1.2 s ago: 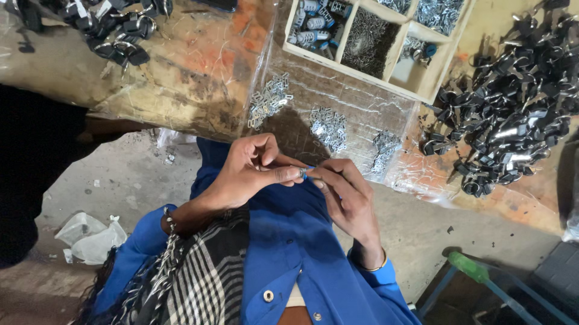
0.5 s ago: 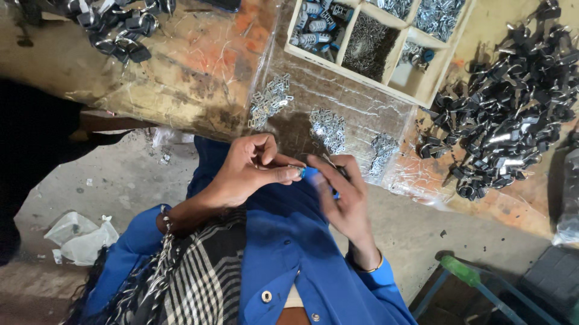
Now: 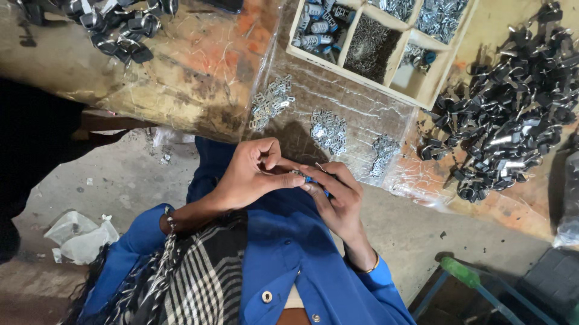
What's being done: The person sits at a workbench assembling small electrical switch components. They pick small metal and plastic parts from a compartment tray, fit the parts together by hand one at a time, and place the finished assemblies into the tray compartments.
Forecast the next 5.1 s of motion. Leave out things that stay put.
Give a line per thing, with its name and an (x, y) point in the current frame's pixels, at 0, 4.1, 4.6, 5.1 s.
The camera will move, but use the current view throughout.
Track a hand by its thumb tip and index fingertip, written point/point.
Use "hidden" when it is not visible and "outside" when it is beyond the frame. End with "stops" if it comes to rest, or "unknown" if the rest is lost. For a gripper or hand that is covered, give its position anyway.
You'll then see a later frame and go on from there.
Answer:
black-headed keys on a ring: hidden (441, 143) (463, 144) (433, 128)
right hand: (303, 185)/(307, 169) (441, 154)/(454, 142) (470, 153)/(473, 146) (424, 131)/(434, 119)

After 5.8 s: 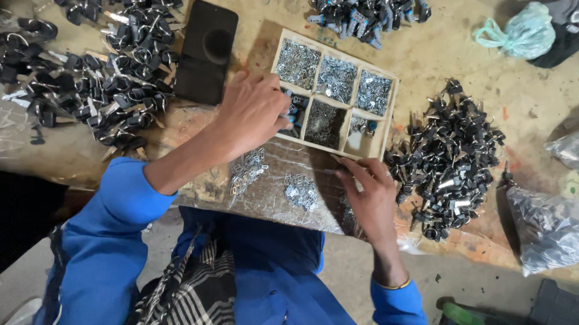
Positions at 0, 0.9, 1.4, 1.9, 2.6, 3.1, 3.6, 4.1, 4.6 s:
left hand: (284, 125)/(275, 113) (319, 122)/(322, 106) (320, 118)/(324, 105) (318, 119)/(321, 107) (319, 120)/(320, 106) (320, 118)/(322, 107) (322, 121)/(320, 109) stops
right hand: (341, 174)/(346, 162) (327, 131)/(329, 123) (341, 113)/(342, 104) (335, 117)/(335, 110) (329, 118)/(331, 110) (341, 118)/(346, 116) (334, 110)/(334, 108) stops

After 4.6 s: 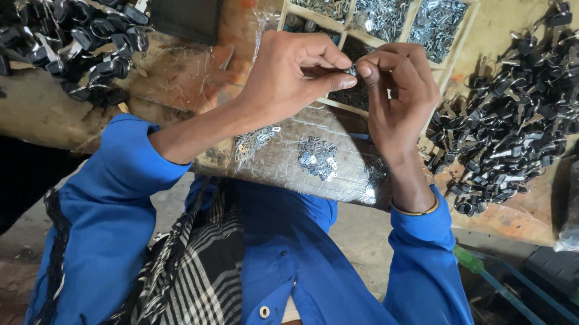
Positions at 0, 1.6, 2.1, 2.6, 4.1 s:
right hand: (362, 61)/(369, 61) (369, 82)/(372, 66) (373, 85)/(372, 67) (365, 83)/(365, 67) (373, 59)/(377, 54)

